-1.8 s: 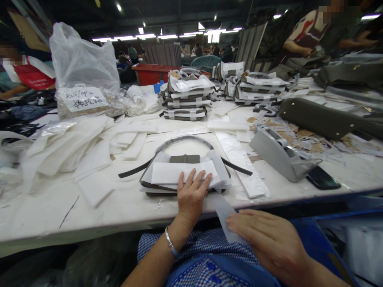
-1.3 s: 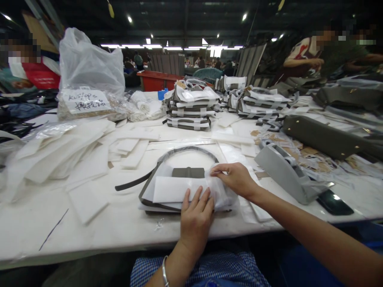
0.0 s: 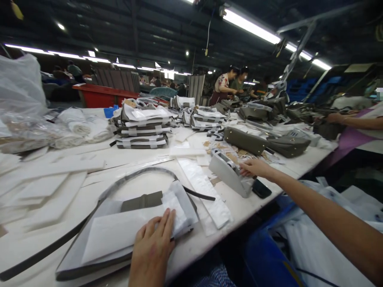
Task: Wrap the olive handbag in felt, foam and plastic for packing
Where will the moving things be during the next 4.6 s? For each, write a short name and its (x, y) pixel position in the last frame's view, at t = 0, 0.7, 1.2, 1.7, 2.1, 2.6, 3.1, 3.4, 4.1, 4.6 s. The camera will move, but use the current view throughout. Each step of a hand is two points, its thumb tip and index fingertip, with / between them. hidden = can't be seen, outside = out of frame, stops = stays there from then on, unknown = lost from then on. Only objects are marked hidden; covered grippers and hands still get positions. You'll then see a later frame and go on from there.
olive handbag with felt and foam wrap: (133, 227) (132, 227) (132, 226) (139, 224) stops
piece of clear tape: hidden (260, 173) (255, 184) (201, 203) (168, 205) stops
left hand: (162, 236)/(174, 212) (161, 235)/(175, 212) (161, 234)/(173, 213) (169, 233)/(173, 211) (171, 224)/(170, 213) (167, 223)/(170, 214) (171, 224)/(171, 215) stops
right hand: (236, 165)/(240, 171) (265, 170)/(264, 175) (257, 185)/(260, 189) (203, 205)/(202, 207) (170, 203)/(171, 203) (166, 205)/(168, 196) (159, 196)/(165, 193) (159, 192)/(154, 190) (163, 193)/(159, 188) (165, 208)/(163, 195)

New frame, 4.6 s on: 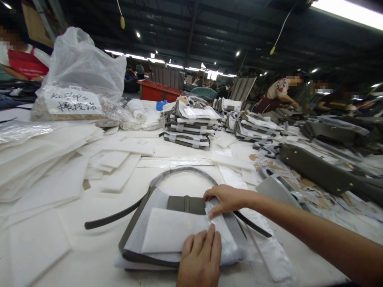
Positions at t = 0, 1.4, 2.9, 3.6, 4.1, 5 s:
olive handbag with felt and foam wrap: (183, 227) (188, 223) (183, 200) (180, 196) (176, 187) (199, 216)
translucent plastic strip: (220, 226) (223, 223) (211, 182) (206, 178) (199, 167) (232, 208)
translucent plastic strip: hidden hidden (245, 215) (238, 237) (206, 272) outside
left hand: (219, 248)/(218, 233) (166, 259)/(181, 231) (162, 239)/(167, 220) (160, 234)/(161, 214) (155, 227)/(149, 207) (197, 243)/(209, 229)
right hand: (210, 221)/(205, 203) (235, 245)/(221, 228) (254, 223)/(247, 209) (254, 262)/(242, 259) (184, 285)/(183, 228) (196, 191)/(191, 184)

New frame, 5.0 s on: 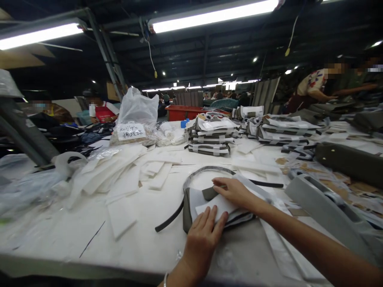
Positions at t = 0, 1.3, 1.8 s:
olive handbag with felt and foam wrap: (218, 205) (229, 217) (229, 217)
translucent plastic strip: (247, 199) (257, 198) (257, 196)
translucent plastic strip: (226, 259) (206, 192) (206, 188)
left hand: (218, 224)/(226, 213) (236, 243)/(242, 231) (235, 244)/(243, 232)
right hand: (215, 187)/(211, 182) (205, 189)/(208, 188) (200, 179)/(201, 178)

